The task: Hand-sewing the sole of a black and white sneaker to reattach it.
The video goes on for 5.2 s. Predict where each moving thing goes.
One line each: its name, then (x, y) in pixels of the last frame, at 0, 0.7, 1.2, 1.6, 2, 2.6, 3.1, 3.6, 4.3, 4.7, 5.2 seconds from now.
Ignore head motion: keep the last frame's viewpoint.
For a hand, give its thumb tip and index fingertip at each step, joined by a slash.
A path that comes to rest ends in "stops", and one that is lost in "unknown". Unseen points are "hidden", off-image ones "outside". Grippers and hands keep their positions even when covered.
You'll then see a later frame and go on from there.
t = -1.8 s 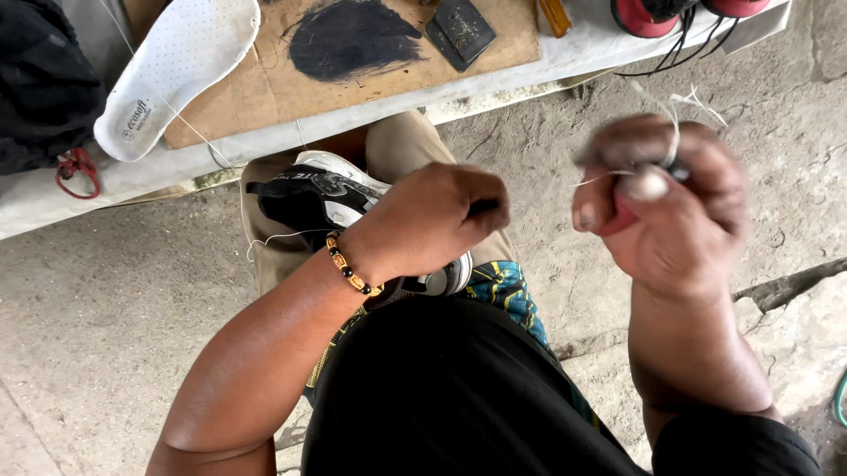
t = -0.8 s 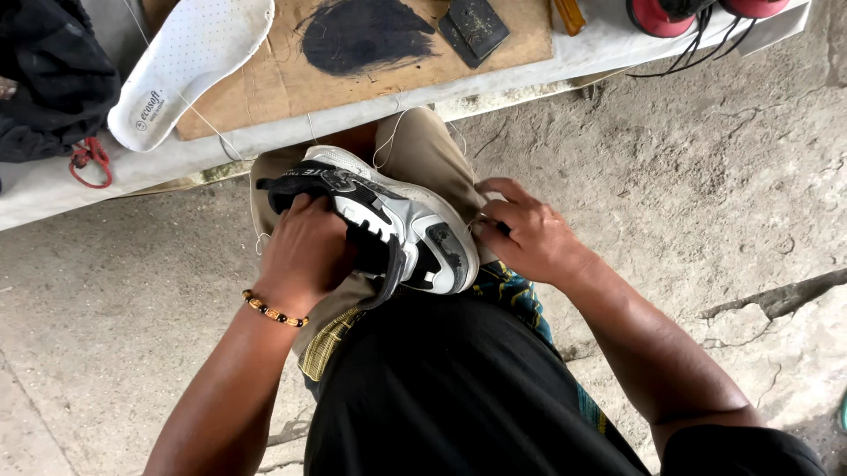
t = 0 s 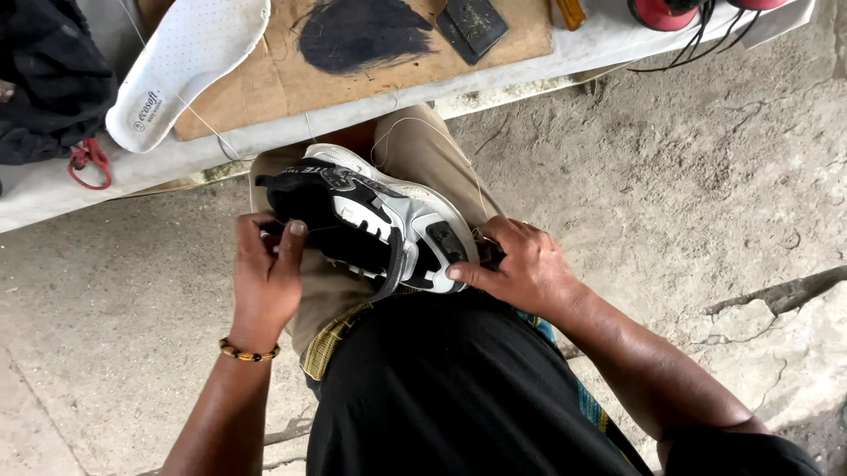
black and white sneaker: (376, 225) (377, 221) (376, 220) (377, 220) (376, 217) (360, 207) stops
red and black handled stitching awl: (488, 247) (488, 245) (486, 246) (542, 224) (500, 257) (500, 236) (496, 232) (475, 226) (492, 221) (486, 224) (472, 230)
white sewing thread: (474, 185) (477, 181) (480, 181) (480, 172) (478, 155) stops
left hand: (295, 224)/(279, 227) (358, 255)/(358, 248) (316, 226)/(288, 235) (284, 222)/(274, 214) (420, 237)/(423, 252) (424, 237)/(429, 247) (426, 230)/(435, 238) (434, 229)/(440, 235) (432, 225)/(441, 230) (444, 230)/(445, 236) (449, 232)/(448, 242)
right hand: (451, 270)/(484, 236) (449, 265)/(484, 241) (451, 261)/(485, 252) (512, 223)/(515, 221) (465, 271)/(480, 230) (484, 240)/(475, 217) (489, 225)/(467, 209) (478, 226)/(462, 219) (484, 227)/(468, 222) (478, 230)/(472, 222) (464, 236)/(458, 229)

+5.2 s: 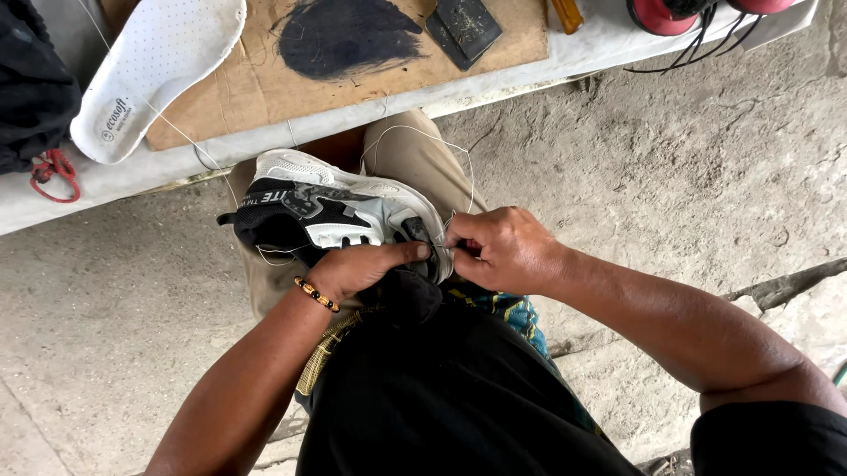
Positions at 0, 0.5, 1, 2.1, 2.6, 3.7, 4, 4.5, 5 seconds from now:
black and white sneaker: (344, 218) (345, 220) (359, 225) stops
red and black handled stitching awl: (464, 246) (477, 233) (489, 212) (479, 227) (475, 234) (488, 233) (490, 230) (500, 211) (511, 218)
white sewing thread: (471, 176) (471, 176) (460, 169) (468, 173) (471, 169) (465, 199) (469, 199) (470, 195) (479, 199)
left hand: (441, 249)/(440, 255) (427, 244)/(408, 260) (267, 224)/(250, 220) (383, 252)/(366, 263) (387, 254)/(390, 274) (380, 253)/(382, 258) (263, 240)/(290, 231) (278, 244)/(291, 234) (291, 240)/(298, 230)
right hand: (457, 252)/(450, 245) (467, 246)/(466, 243) (478, 221)/(472, 210) (467, 232)/(480, 231) (464, 241)/(479, 232) (450, 257)/(482, 221) (456, 252)/(484, 219) (486, 217)/(483, 200) (503, 222)/(499, 209)

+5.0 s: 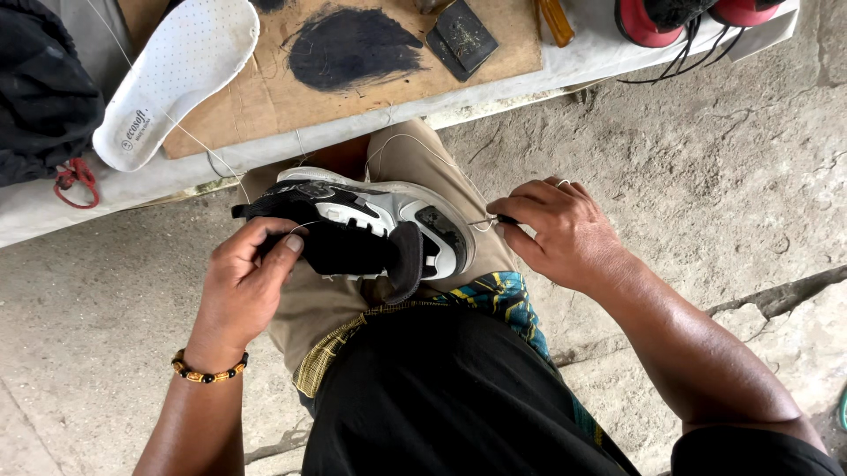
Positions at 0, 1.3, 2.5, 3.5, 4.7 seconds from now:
red and black handled stitching awl: (507, 219) (520, 200) (499, 212) (495, 206) (486, 231)
white sewing thread: (474, 196) (479, 158) (525, 137) (467, 192) (482, 196)
left hand: (296, 241)/(303, 231) (464, 175)/(475, 145) (525, 156)/(529, 142) (353, 242)/(330, 236) (359, 258)/(350, 254)
right hand: (499, 223)/(496, 211) (492, 211)/(480, 202) (473, 223)/(463, 214) (476, 212)/(457, 187) (446, 246)/(485, 235)

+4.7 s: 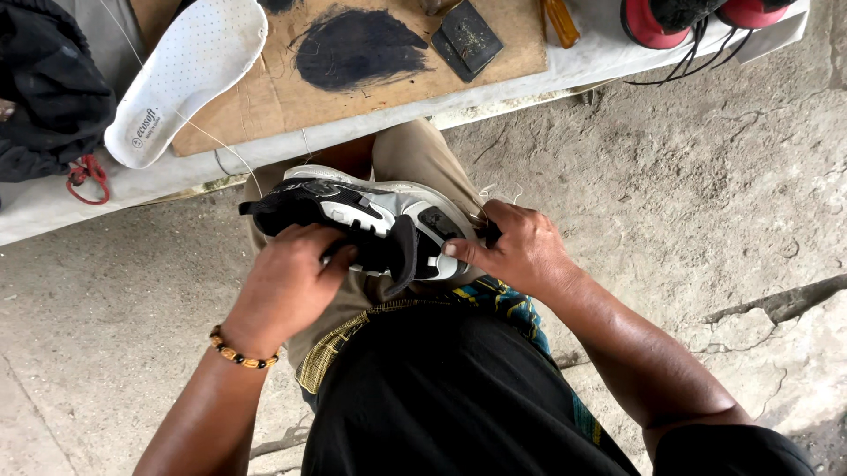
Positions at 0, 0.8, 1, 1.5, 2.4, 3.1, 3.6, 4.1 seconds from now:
red and black handled stitching awl: (488, 231) (485, 233) (486, 232) (534, 224) (513, 249) (516, 259) stops
white sewing thread: (484, 196) (489, 192) (488, 193) (502, 197) (481, 215) stops
left hand: (362, 257)/(352, 253) (294, 221)/(277, 248) (299, 227)/(283, 244) (362, 207)/(319, 252) (415, 256)/(428, 265) (419, 266)/(436, 273) stops
right hand: (448, 245)/(487, 235) (451, 243)/(488, 242) (455, 246)/(488, 241) (525, 227)/(524, 210) (505, 262)/(488, 238) (514, 259)/(481, 235) stops

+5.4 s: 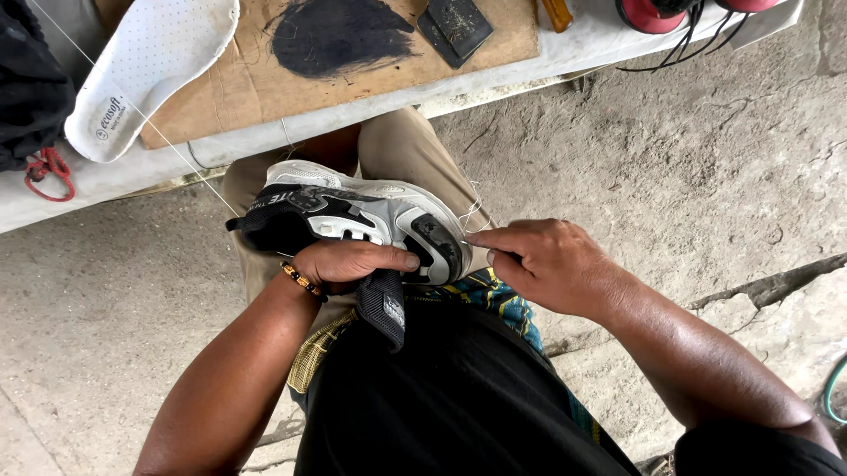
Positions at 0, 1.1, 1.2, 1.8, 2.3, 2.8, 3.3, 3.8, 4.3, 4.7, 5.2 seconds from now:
red and black handled stitching awl: (498, 251) (490, 238) (490, 238) (474, 248) (464, 248) (482, 219) (488, 201) stops
white sewing thread: (471, 210) (471, 210) (471, 210) (471, 210) (471, 210) (471, 210) (296, 258) (220, 192) (274, 245) (295, 260) (205, 175)
left hand: (413, 263)/(432, 267) (415, 267)/(438, 272) (416, 268)/(438, 275) (421, 264)/(441, 269) (416, 265)/(433, 267) (416, 258)/(443, 256) (292, 218)/(292, 214) (292, 262)/(286, 251) (249, 253)/(258, 250) (282, 276)/(273, 248) (271, 257)/(266, 234)
right hand: (494, 248)/(468, 238) (490, 244)/(467, 242) (489, 244)/(468, 244) (468, 252)/(458, 251) (462, 256)/(455, 246) (471, 231)/(459, 223) (472, 213)/(473, 199) (476, 216)/(473, 207) stops

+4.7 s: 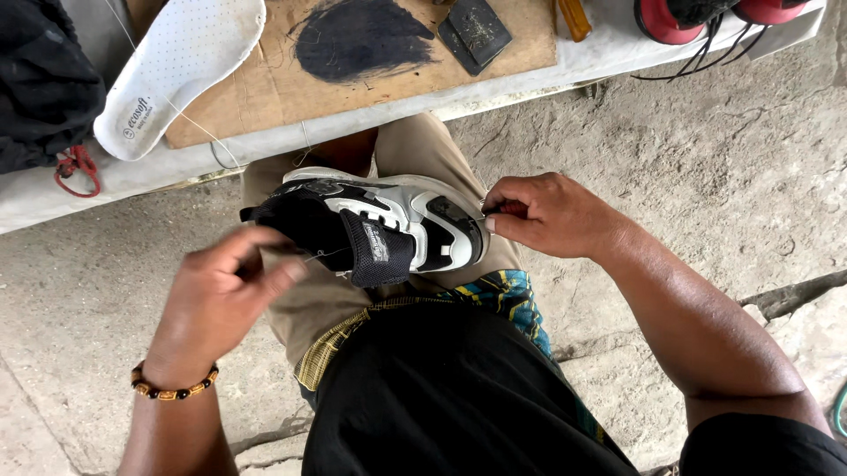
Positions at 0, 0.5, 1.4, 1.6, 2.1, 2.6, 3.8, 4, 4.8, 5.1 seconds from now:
red and black handled stitching awl: (506, 208) (507, 208) (503, 211) (505, 212) (506, 212) (502, 218) (530, 194) (510, 215) (503, 213) (509, 209)
white sewing thread: (312, 258) (229, 173) (218, 158) (217, 157) (307, 248) (244, 178) (489, 202) (487, 202) (487, 193) (486, 205)
left hand: (300, 273)/(290, 246) (289, 254)/(284, 232) (340, 262)/(330, 250) (327, 253)/(327, 246) (272, 264)/(283, 257) (347, 249)/(355, 240) (335, 210)/(340, 209) (350, 201)/(356, 201) (305, 228)/(309, 214) (283, 230)/(291, 226)
right hand: (489, 223)/(490, 215) (490, 222)/(490, 214) (485, 223)/(486, 214) (488, 222)/(488, 214) (491, 225)/(489, 213) (490, 219)/(488, 216) (482, 231)/(537, 199) (498, 218)/(494, 236) (464, 239)/(488, 211) (493, 218)/(492, 199)

